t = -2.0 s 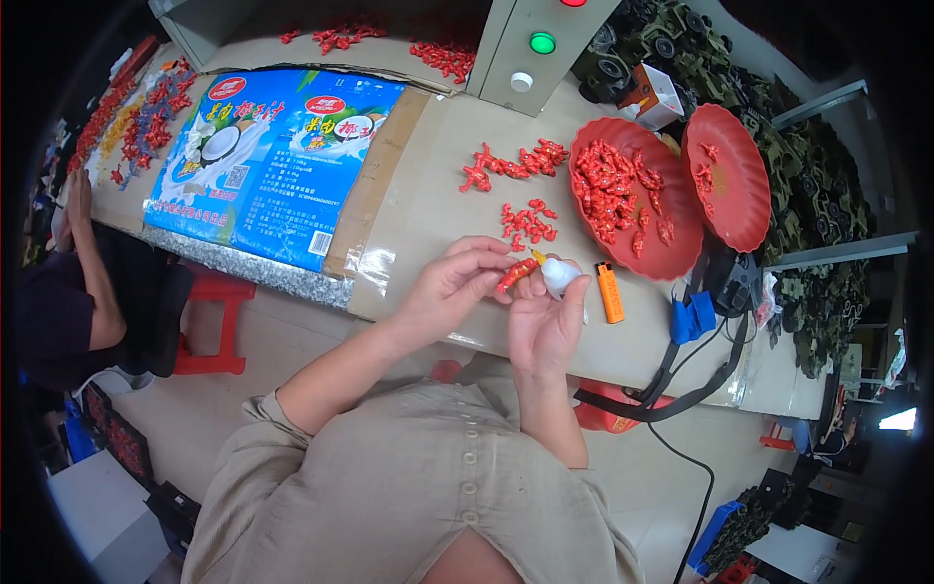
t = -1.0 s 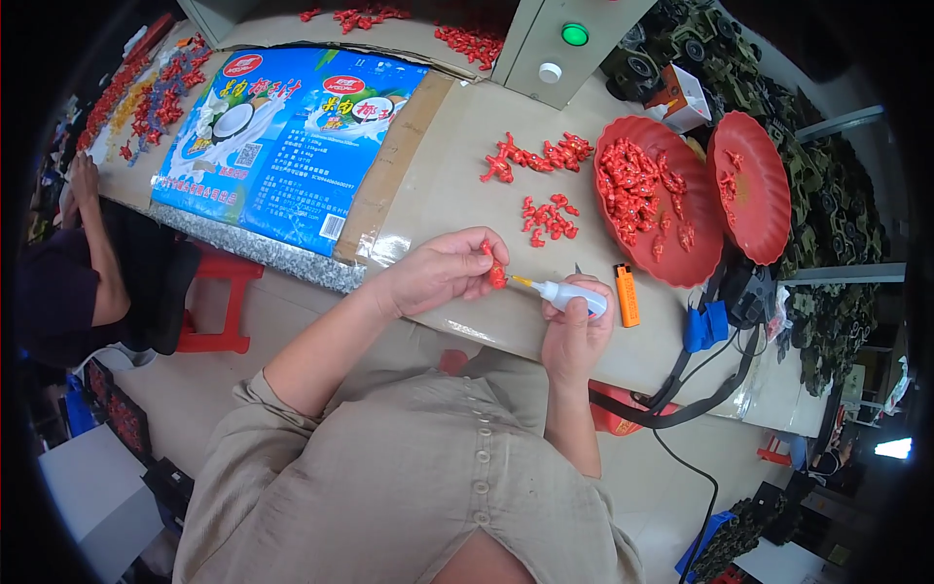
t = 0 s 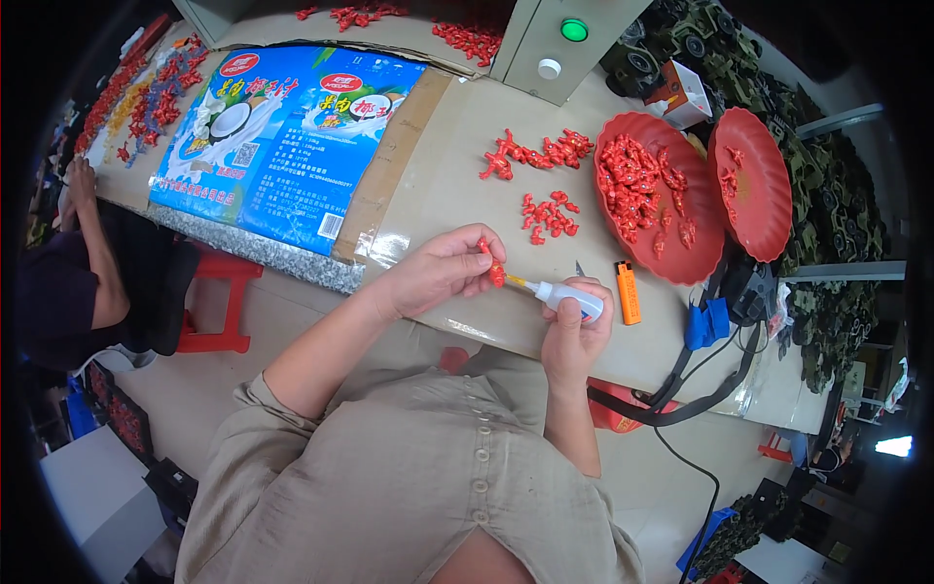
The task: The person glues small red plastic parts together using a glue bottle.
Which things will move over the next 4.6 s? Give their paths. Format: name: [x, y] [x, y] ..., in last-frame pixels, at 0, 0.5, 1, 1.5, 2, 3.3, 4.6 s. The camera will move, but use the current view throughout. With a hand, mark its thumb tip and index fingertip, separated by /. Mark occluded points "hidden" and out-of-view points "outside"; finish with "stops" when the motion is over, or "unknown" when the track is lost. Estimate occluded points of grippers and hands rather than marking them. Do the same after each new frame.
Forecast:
white glue bottle with yellow nozzle: [569, 299] [570, 299] [569, 305] [561, 301] [560, 301] [567, 252] [568, 301]
red plastic toy figure: [495, 269] [497, 269] [497, 256] [495, 253] [495, 252] [496, 270] [505, 285]
left hand: [492, 259]/[503, 262] [491, 260]/[504, 261] [488, 261]/[494, 250] [488, 260]/[491, 244] [487, 260]/[491, 244] [484, 261]/[500, 263] unknown
right hand: [570, 300]/[576, 290] [572, 300]/[576, 290] [579, 305]/[578, 297] [564, 298]/[569, 293] [562, 299]/[567, 293] [549, 250]/[559, 238] [533, 293]/[530, 295]

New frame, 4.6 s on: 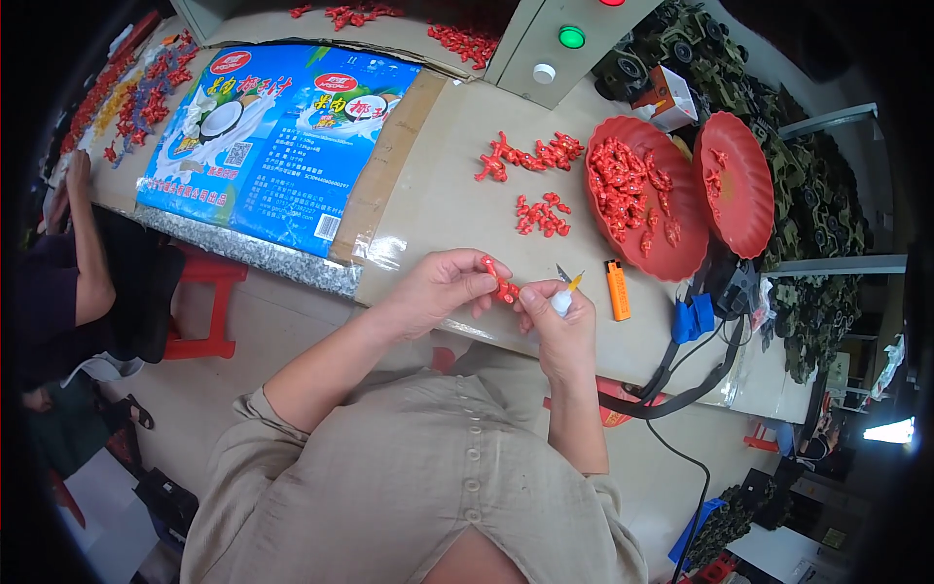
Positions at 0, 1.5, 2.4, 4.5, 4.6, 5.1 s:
white glue bottle with yellow nozzle: [562, 299] [557, 312] [553, 313] [548, 310] stops
right hand: [528, 292]/[525, 294] [522, 297]/[520, 294] [519, 301]/[517, 297] [517, 302]/[514, 286] stops

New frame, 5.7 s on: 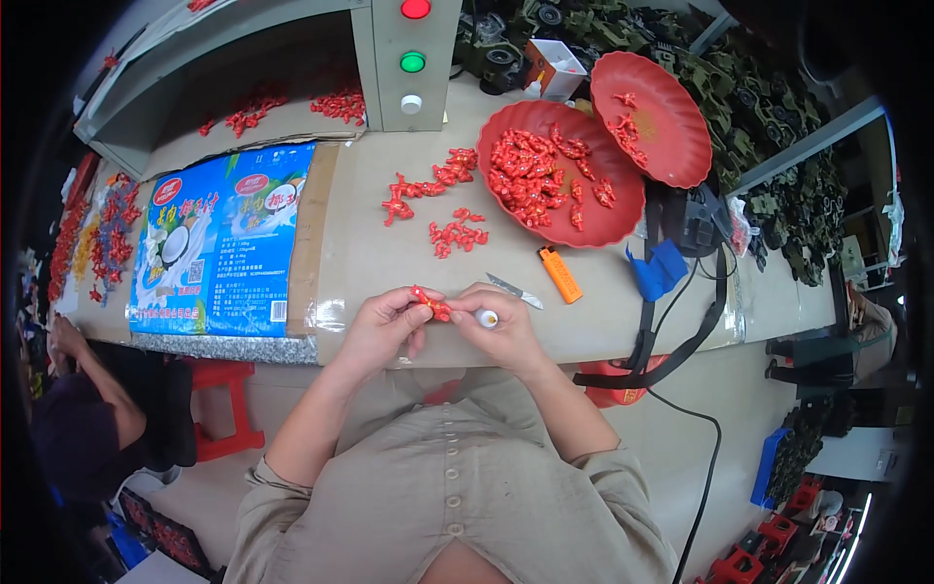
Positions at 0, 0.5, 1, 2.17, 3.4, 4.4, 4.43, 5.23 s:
white glue bottle with yellow nozzle: [487, 318] [483, 313] [458, 315] [462, 315] [464, 317] [486, 323] stops
red plastic toy figure: [433, 305] [433, 304] [411, 300] [418, 299] [422, 298] [435, 305] stops
small red plastic limb piece: [447, 310] [444, 305] [426, 308] [432, 309] [435, 308] [448, 310] stops
right hand: [457, 321]/[452, 310] [454, 314]/[452, 307] [437, 316]/[437, 309] [440, 319]/[442, 312] [444, 318]/[445, 312] [459, 321]/[455, 312] stops

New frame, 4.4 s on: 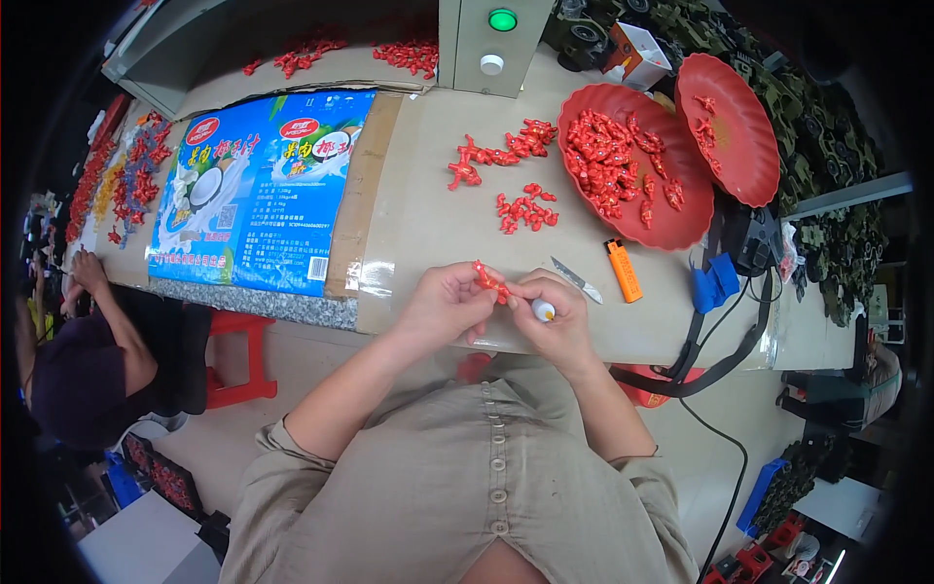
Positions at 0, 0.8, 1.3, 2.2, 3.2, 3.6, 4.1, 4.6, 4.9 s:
white glue bottle with yellow nozzle: [543, 310] [542, 312] [543, 315] [552, 289] [551, 275] [549, 273] [551, 266] [552, 278] [551, 285]
left hand: [496, 294]/[509, 289] [497, 296]/[508, 289] [497, 295]/[509, 290] [494, 293]/[510, 272] [492, 291]/[509, 276] [495, 290]/[509, 276] [495, 282]/[506, 284] [491, 273]/[508, 283] [490, 273]/[507, 283]
right hand: [515, 304]/[512, 294] [514, 308]/[512, 295] [514, 308]/[513, 296] [519, 289]/[517, 285] stops

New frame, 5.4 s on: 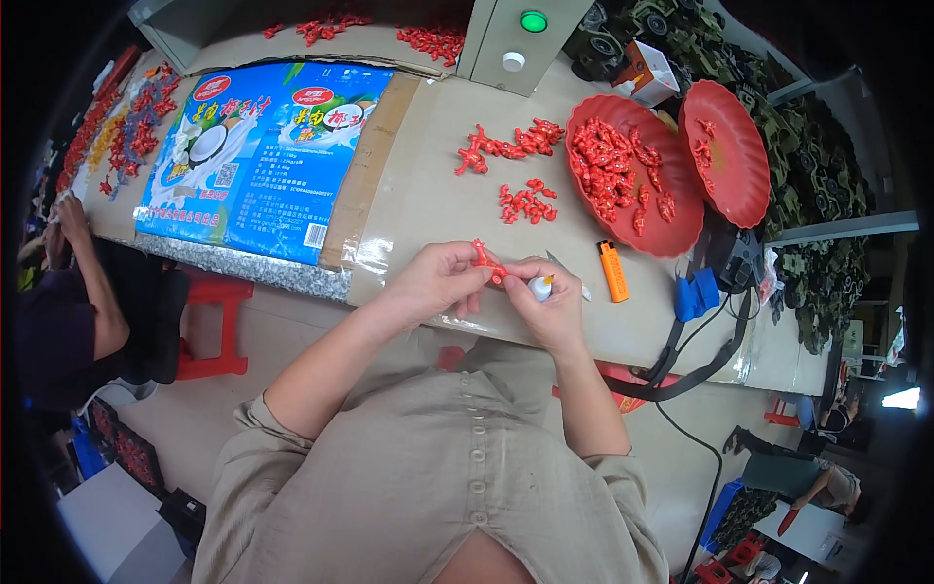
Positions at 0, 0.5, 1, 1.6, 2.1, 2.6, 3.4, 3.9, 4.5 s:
white glue bottle with yellow nozzle: [540, 288] [539, 294] [541, 290] [555, 287] [557, 297] [554, 282] [525, 310] [533, 286] [575, 259]
red plastic toy figure: [489, 266] [490, 267] [488, 259] [465, 161] stops
red plastic toy figure: hidden hidden hidden hidden [308, 37] [372, 117] [498, 296] [475, 246] [481, 244]
left hand: [490, 275]/[500, 276] [491, 277]/[504, 280] [494, 269]/[502, 275] [469, 155]/[456, 165] [319, 46]/[312, 44] [366, 125]/[382, 124] [498, 311]/[513, 281] [486, 261]/[490, 237] [487, 259]/[493, 231]
right hand: [506, 283]/[504, 276] [507, 290]/[506, 281] [510, 284]/[506, 275] [522, 280]/[522, 275] [524, 288]/[525, 284] [542, 274]/[551, 255] [526, 319]/[525, 288] [546, 287]/[543, 253] [567, 271]/[582, 247]

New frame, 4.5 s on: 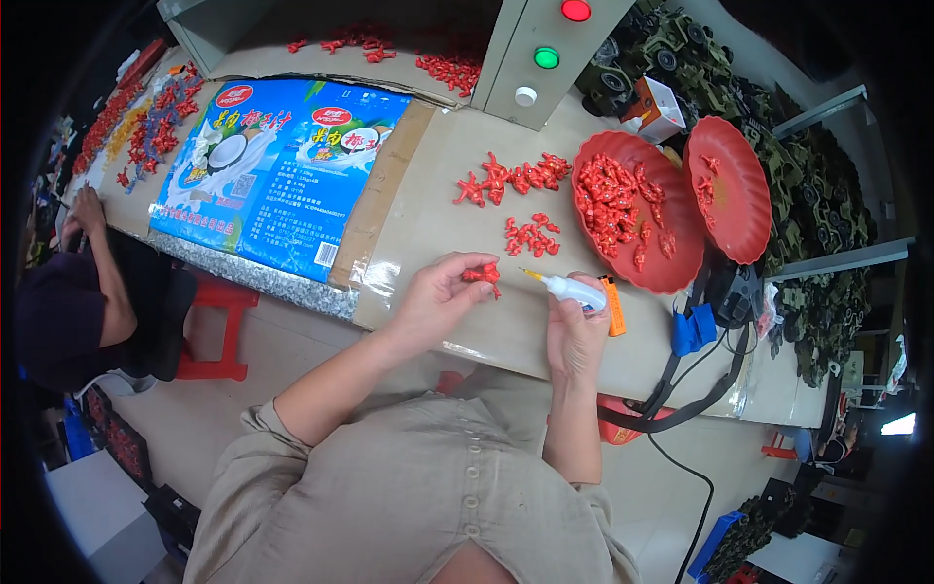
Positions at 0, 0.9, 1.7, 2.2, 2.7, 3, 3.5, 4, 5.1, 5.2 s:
white glue bottle with yellow nozzle: [575, 292] [560, 305] [558, 305] [557, 306] [557, 305] [557, 304] [553, 306] [543, 288] [558, 296] [557, 297]
red plastic toy figure: [485, 274] [483, 278] [484, 280] [484, 279] [483, 279] [482, 279] [480, 278] [503, 297] [478, 284] [478, 285]
left hand: [489, 289]/[497, 262] [488, 292]/[496, 267] [488, 293]/[496, 268] [488, 293]/[495, 270] [487, 294]/[494, 268] [485, 292]/[490, 267] [485, 289]/[487, 268] [496, 297]/[498, 289] [474, 274]/[484, 280] [474, 275]/[483, 282]
right hand: [566, 304]/[582, 281] [560, 308]/[565, 296] [557, 307]/[563, 295] [558, 307]/[563, 294] [557, 308]/[562, 295] [557, 307]/[563, 295] [554, 306]/[559, 296] [581, 283]/[551, 277] [575, 295]/[563, 287] [571, 295]/[560, 288]

